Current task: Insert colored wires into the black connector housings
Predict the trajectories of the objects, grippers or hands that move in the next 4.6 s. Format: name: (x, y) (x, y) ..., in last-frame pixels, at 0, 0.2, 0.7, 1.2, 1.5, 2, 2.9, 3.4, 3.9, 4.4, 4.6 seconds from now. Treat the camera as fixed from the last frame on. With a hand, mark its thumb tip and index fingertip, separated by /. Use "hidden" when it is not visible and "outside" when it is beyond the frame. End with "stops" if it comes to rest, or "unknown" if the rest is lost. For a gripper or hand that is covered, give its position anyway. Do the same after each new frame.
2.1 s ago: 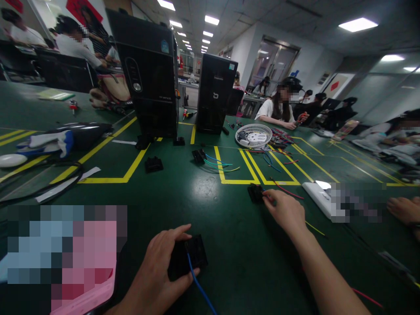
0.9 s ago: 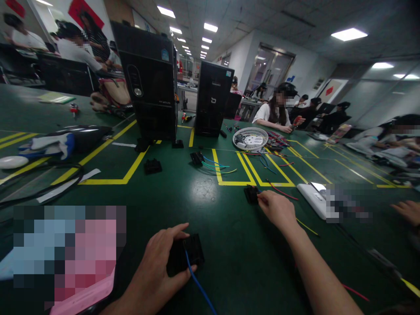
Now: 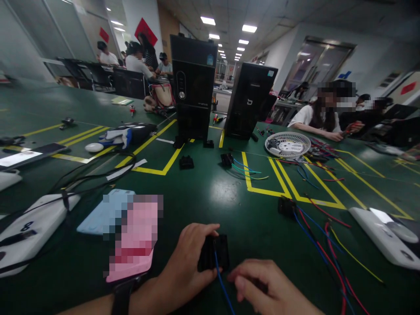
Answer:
black connector housing: (216, 252) (217, 254) (218, 250) (220, 251) (223, 251) (232, 253) (235, 255) stops
long blue wire: (227, 296) (224, 295) (227, 294) (232, 295) (235, 296) (244, 300) (244, 302) (245, 302) (251, 299) stops
left hand: (212, 263)/(220, 230) (206, 267)/(221, 233) (210, 259)/(214, 247) (214, 261)/(223, 250) (216, 266)/(225, 253) (213, 268)/(231, 255) (224, 272)/(233, 254) (224, 271)/(234, 253) (214, 269)/(234, 255) (223, 271)/(234, 254) (225, 274)/(234, 254)
right hand: (234, 274)/(234, 295) (223, 302)/(214, 314) (224, 295)/(218, 296) (224, 284)/(218, 288) (224, 281)/(220, 291) (228, 267)/(228, 298) (235, 275)/(236, 303) (234, 273)/(236, 302) (237, 273)/(240, 302) stops

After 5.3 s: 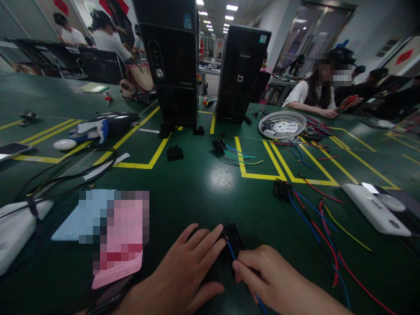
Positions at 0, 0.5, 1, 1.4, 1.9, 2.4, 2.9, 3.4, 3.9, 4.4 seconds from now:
long blue wire: (249, 285) (249, 286) (256, 285) (268, 263) (310, 258) (336, 254) (335, 248) (332, 249) (335, 256) (334, 254)
left hand: (218, 284)/(231, 242) (215, 279)/(229, 242) (217, 278)/(226, 243) (213, 271)/(228, 246) (211, 268)/(226, 238) (210, 265)/(226, 234) (210, 266)/(226, 235) (214, 267)/(226, 237) (210, 267)/(227, 236) (211, 269)/(227, 238)
right hand: (234, 263)/(240, 286) (236, 267)/(242, 290) (241, 263)/(245, 287) (258, 229)/(251, 222) (284, 199)/(276, 192) (305, 195)/(299, 192) (296, 187)/(294, 184) (293, 187)/(291, 184) (294, 188)/(293, 188) (292, 190)/(295, 188)

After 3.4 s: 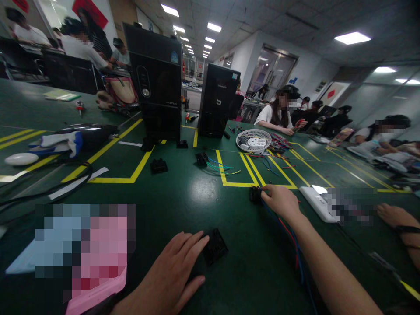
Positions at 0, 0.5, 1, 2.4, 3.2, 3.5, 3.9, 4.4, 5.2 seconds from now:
black connector housing: (215, 247) (215, 247) (215, 247) (215, 247) (212, 250) (202, 221) (185, 169) stops
long blue wire: (293, 239) (295, 244) (294, 243) (291, 227) hidden hidden hidden hidden hidden
black connector housing with green wires: (201, 160) (201, 160) (201, 160) (201, 160) (201, 160) (201, 160) (201, 160) (201, 157) (193, 227)
short blue wire: (219, 164) (219, 164) (219, 164) (219, 164) (219, 164) (219, 164) hidden hidden (221, 242)
left hand: (201, 270)/(211, 240) (197, 272)/(211, 239) (198, 275)/(211, 241) (197, 272)/(211, 239) (192, 275)/(203, 254) (189, 262)/(202, 239) (190, 258)/(203, 230) (193, 257)/(205, 230) (188, 251)/(189, 221)
right hand: (264, 192)/(262, 189) (264, 192)/(264, 193) (263, 194)/(265, 193) (263, 194)/(261, 190) (216, 281)/(198, 245) (201, 232)/(190, 212) (180, 171)/(180, 164) (201, 159)/(204, 154) (198, 243)/(191, 213)

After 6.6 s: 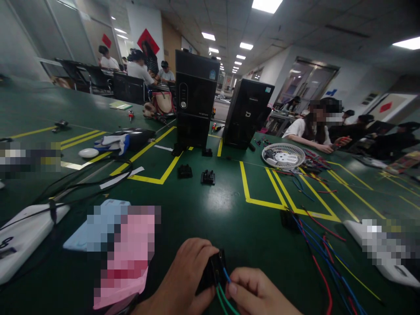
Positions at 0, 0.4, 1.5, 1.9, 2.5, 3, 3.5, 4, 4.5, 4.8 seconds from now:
short blue wire: (235, 290) (242, 283) (240, 294) (244, 300) (231, 305) (236, 285) (234, 290) (234, 290) (230, 293) (238, 288)
right hand: (228, 285)/(233, 301) (239, 276)/(236, 302) unknown

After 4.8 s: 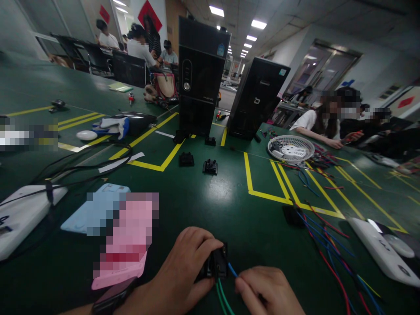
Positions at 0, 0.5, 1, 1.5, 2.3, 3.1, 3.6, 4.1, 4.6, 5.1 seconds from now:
short blue wire: (238, 280) (234, 282) (228, 287) (231, 286) (230, 292) (238, 290) (238, 289) (232, 295) (291, 265) (270, 230)
left hand: (203, 272)/(225, 250) (200, 269)/(224, 248) (199, 272)/(223, 245) (204, 274)/(224, 242) (201, 273)/(222, 243) (205, 274)/(225, 244) (205, 273)/(224, 243) (203, 272)/(224, 242) stops
right hand: (236, 278)/(239, 299) (232, 281)/(240, 304) (226, 290)/(235, 312) (232, 287)/(237, 312) (232, 295)/outside (238, 294)/outside (240, 294)/outside (230, 299)/outside (291, 261)/(276, 251) (265, 222)/(252, 222)

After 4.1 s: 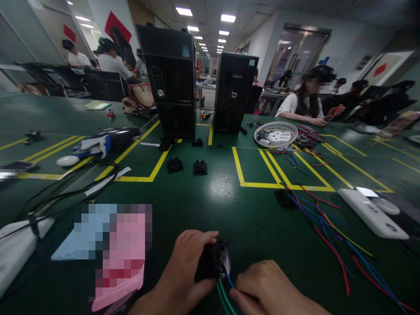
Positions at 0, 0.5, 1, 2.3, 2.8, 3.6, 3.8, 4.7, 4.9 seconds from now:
short blue wire: (234, 286) (279, 245) (259, 217) (205, 163) stops
right hand: (232, 290)/(245, 305) (279, 241)/(264, 235) (253, 210)/(244, 213) (205, 166)/(207, 162) (204, 165)/(206, 160) (204, 165)/(205, 161) (206, 166)/(206, 161) (207, 163)/(208, 159) (207, 162)/(207, 157)

